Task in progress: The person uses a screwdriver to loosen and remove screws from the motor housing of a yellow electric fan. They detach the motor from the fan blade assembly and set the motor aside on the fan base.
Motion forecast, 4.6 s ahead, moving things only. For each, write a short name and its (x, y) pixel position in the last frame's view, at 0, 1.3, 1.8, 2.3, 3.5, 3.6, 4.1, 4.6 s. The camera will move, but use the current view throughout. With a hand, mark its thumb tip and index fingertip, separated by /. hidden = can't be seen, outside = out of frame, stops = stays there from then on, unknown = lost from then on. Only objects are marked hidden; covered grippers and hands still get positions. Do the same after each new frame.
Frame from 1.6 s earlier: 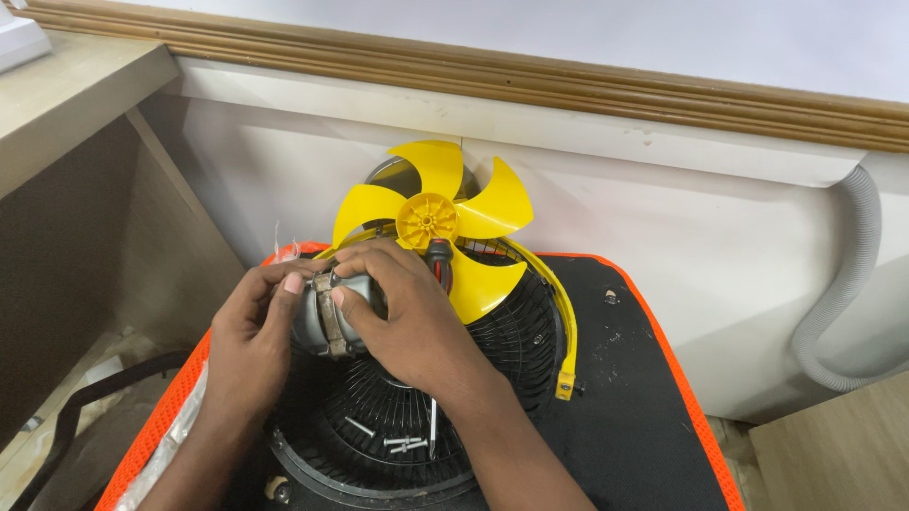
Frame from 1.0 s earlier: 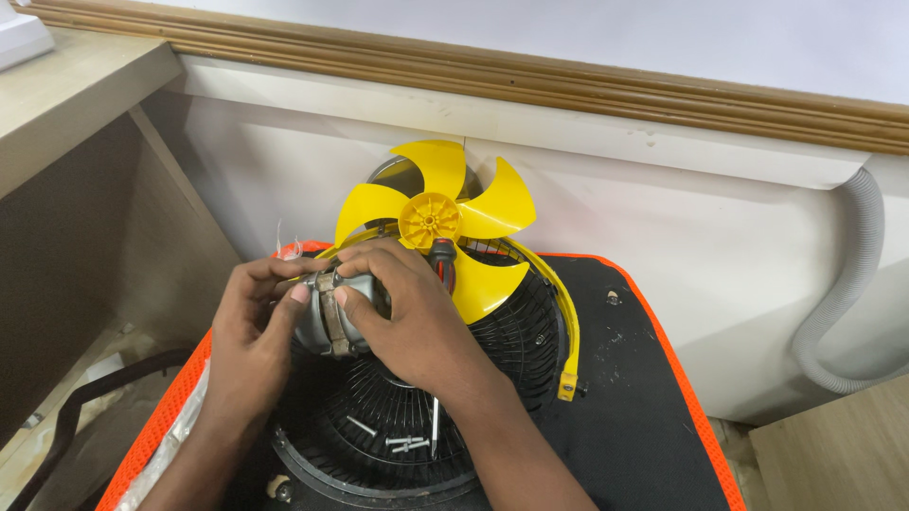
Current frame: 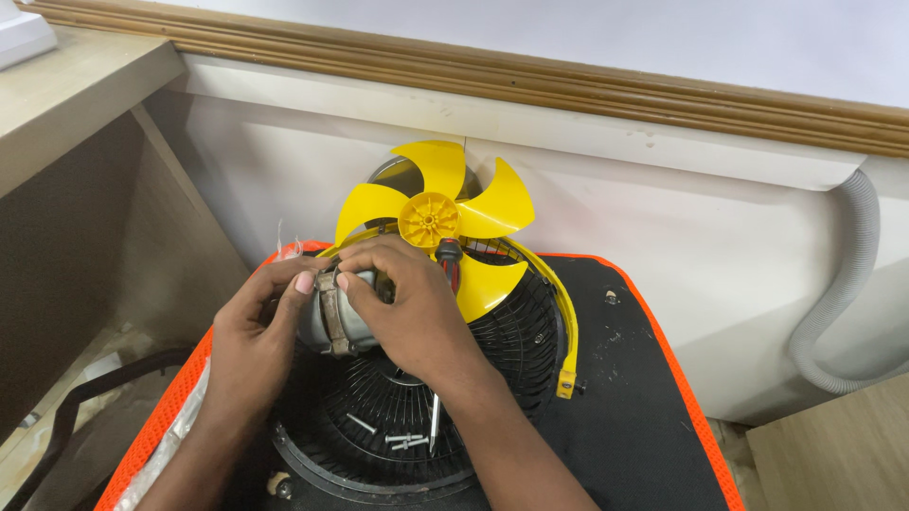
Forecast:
left hand: (308, 278)/(319, 264) (299, 279)/(304, 265) (302, 280)/(304, 266) (309, 285)/(314, 268) (273, 272)/(303, 267) (254, 270)/(287, 264) (185, 285)/(242, 267) (202, 292)/(201, 288)

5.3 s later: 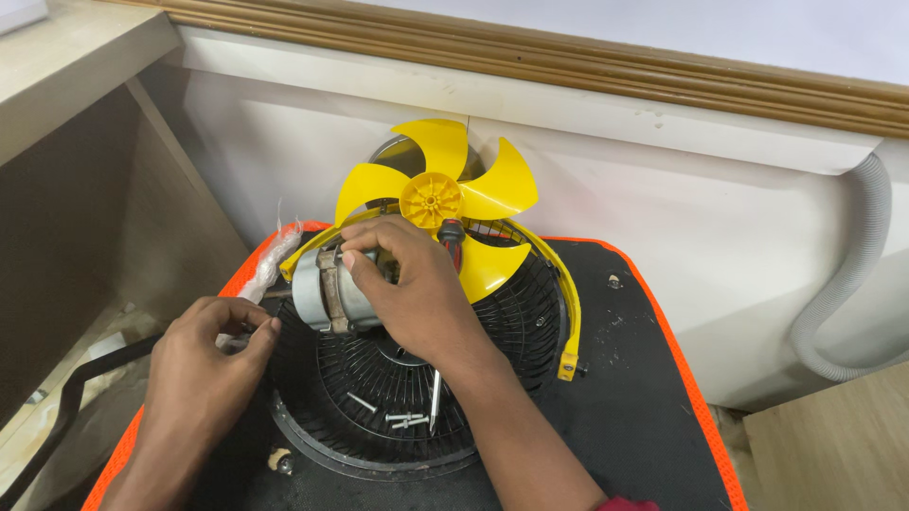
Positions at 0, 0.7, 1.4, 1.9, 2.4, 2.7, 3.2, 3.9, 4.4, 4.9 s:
grey metal fan motor: (335, 288) (361, 287) (356, 354) stops
long silver screw: hidden hidden (396, 195) (391, 203) (395, 211) (401, 217) (401, 218) (398, 218) hidden hidden
left hand: (274, 326)/(258, 327) (329, 190)/(322, 179) (356, 188)/(368, 181) (359, 200)/(371, 194) (373, 213)/(376, 204) (384, 218)/(382, 203) (375, 200)/(376, 188) (388, 221)/(374, 187) (377, 207)/(365, 197) (379, 217)/(372, 190)
right hand: (346, 260)/(348, 250) (393, 226)/(395, 219) (413, 210)/(411, 195) (406, 215)/(405, 205) (413, 213)/(409, 216) (422, 207)/(418, 248) (418, 205)/(411, 251) (417, 208)/(408, 246) (401, 217)/(399, 205) (402, 218)/(395, 233)

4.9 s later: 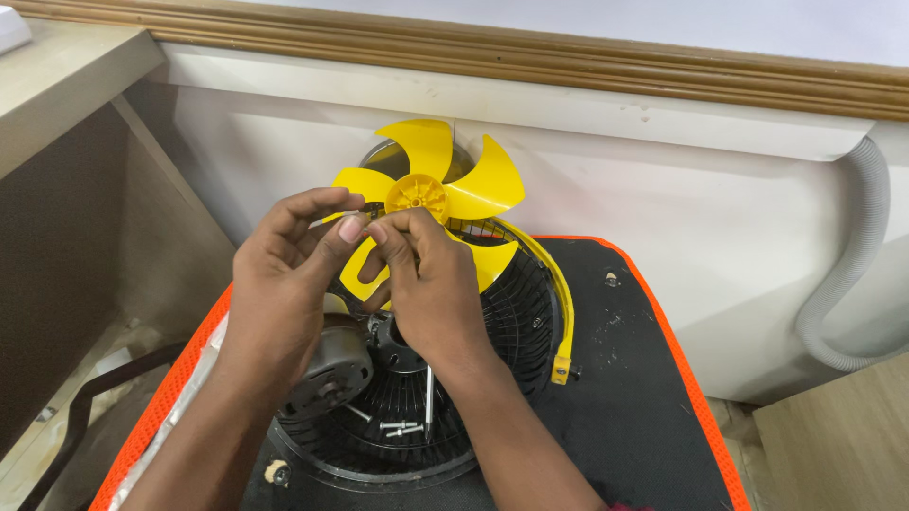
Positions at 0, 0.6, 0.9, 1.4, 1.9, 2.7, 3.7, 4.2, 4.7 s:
grey metal fan motor: (327, 365) (327, 365) (327, 365) (327, 365) (327, 365) (304, 352) (285, 283) (357, 279) (386, 265)
long silver screw: hidden (359, 230) (368, 228) (365, 230) (356, 235) (364, 344) (360, 428) stops
left hand: (351, 229)/(345, 202) (356, 243)/(343, 194) (352, 231)/(344, 203) (354, 231)/(347, 211) (308, 227)/(311, 212) (338, 388)/(313, 283) (288, 257)/(264, 240) (362, 245)/(340, 237) (339, 241)/(335, 218)
right hand: (375, 229)/(372, 243) (380, 224)/(369, 238) (386, 224)/(377, 237) (380, 227)/(370, 241) (372, 231)/(364, 245) (368, 348)/(367, 324) (355, 327)/(367, 272) (339, 324)/(396, 229) (359, 294)/(414, 222)

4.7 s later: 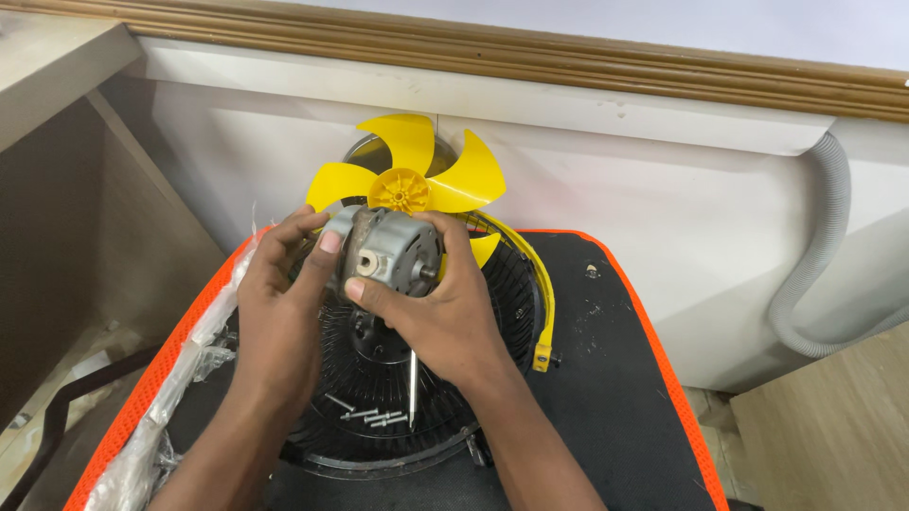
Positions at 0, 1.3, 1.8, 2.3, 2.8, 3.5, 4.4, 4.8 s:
grey metal fan motor: (379, 254) (337, 290) (339, 295) (341, 293) (330, 297) (326, 291) (331, 285) (335, 298)
left hand: (332, 232)/(328, 211) (291, 234)/(336, 232) (302, 246)/(336, 240) (305, 253)/(330, 235) (313, 255)/(329, 240) (291, 254)/(301, 231) (288, 254)/(303, 235) (327, 272)/(306, 252)
right hand: (352, 285)/(406, 215) (326, 353)/(354, 238) (316, 352)/(351, 244) (323, 356)/(352, 240) (319, 344)/(344, 250) (313, 346)/(355, 239) (312, 352)/(355, 237) (337, 337)/(351, 266)

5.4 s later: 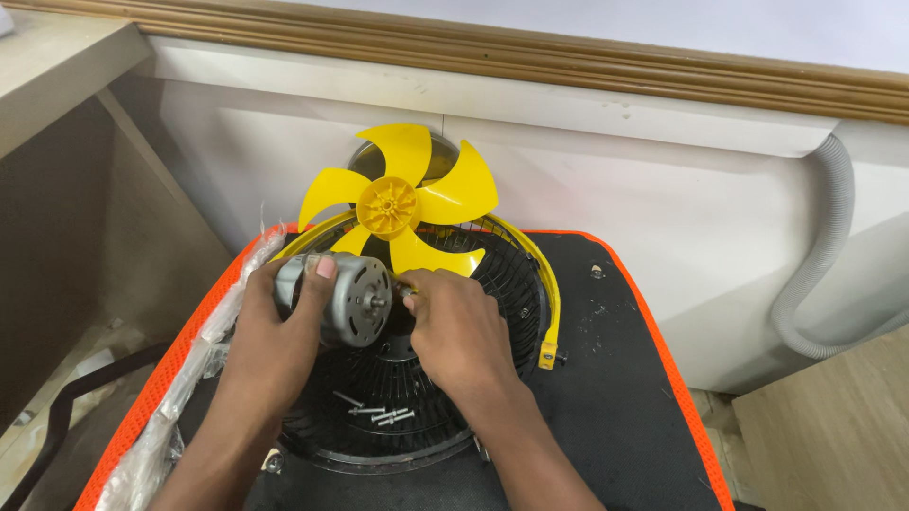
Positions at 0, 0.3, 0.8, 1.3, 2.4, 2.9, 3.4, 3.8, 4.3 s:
grey metal fan motor: (335, 298) (329, 296) (323, 299) stops
red and black screwdriver: (408, 290) (405, 287) (398, 299) (394, 236) (450, 237) (440, 246) (467, 238) (413, 207) (420, 211)
left hand: (328, 264)/(298, 261) (322, 263)/(284, 268) (305, 268)/(292, 254) (302, 265)/(291, 256) (300, 272)/(281, 263) (300, 273)/(288, 261) (282, 272)/(288, 262) (271, 276)/(285, 274) (269, 273)/(279, 269)
right hand: (413, 299)/(403, 288) (415, 279)/(410, 272) (408, 304)/(427, 312) (410, 240)/(400, 270) (416, 251)/(488, 191) (419, 256)/(545, 201) (491, 210)/(583, 187) (422, 193)/(527, 153) (429, 202)/(533, 157)

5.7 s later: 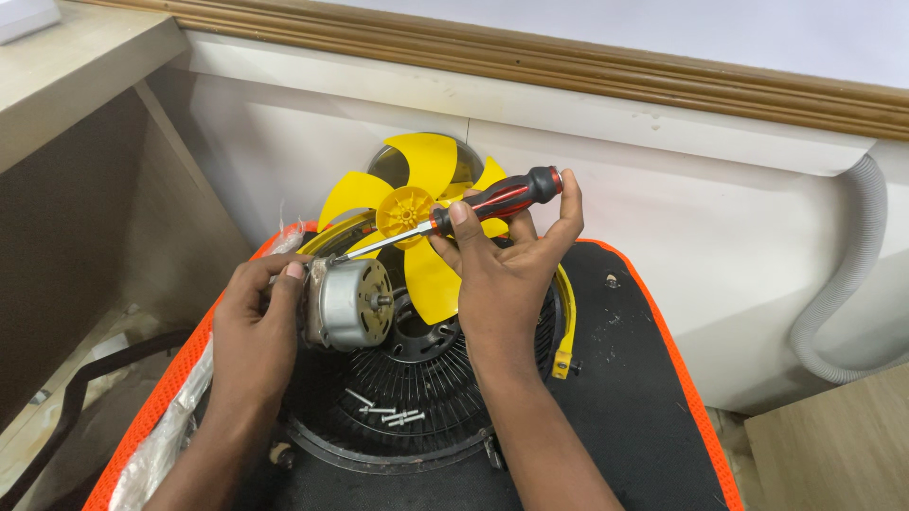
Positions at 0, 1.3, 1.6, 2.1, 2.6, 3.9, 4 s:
red and black screwdriver: (449, 217) (444, 228) (448, 234) stops
right hand: (463, 208)/(564, 169) (498, 207)/(555, 176) (517, 213)/(561, 192) (525, 223)/(554, 194) (519, 215)/(556, 180) (523, 222)/(553, 192) (521, 221)/(552, 189)

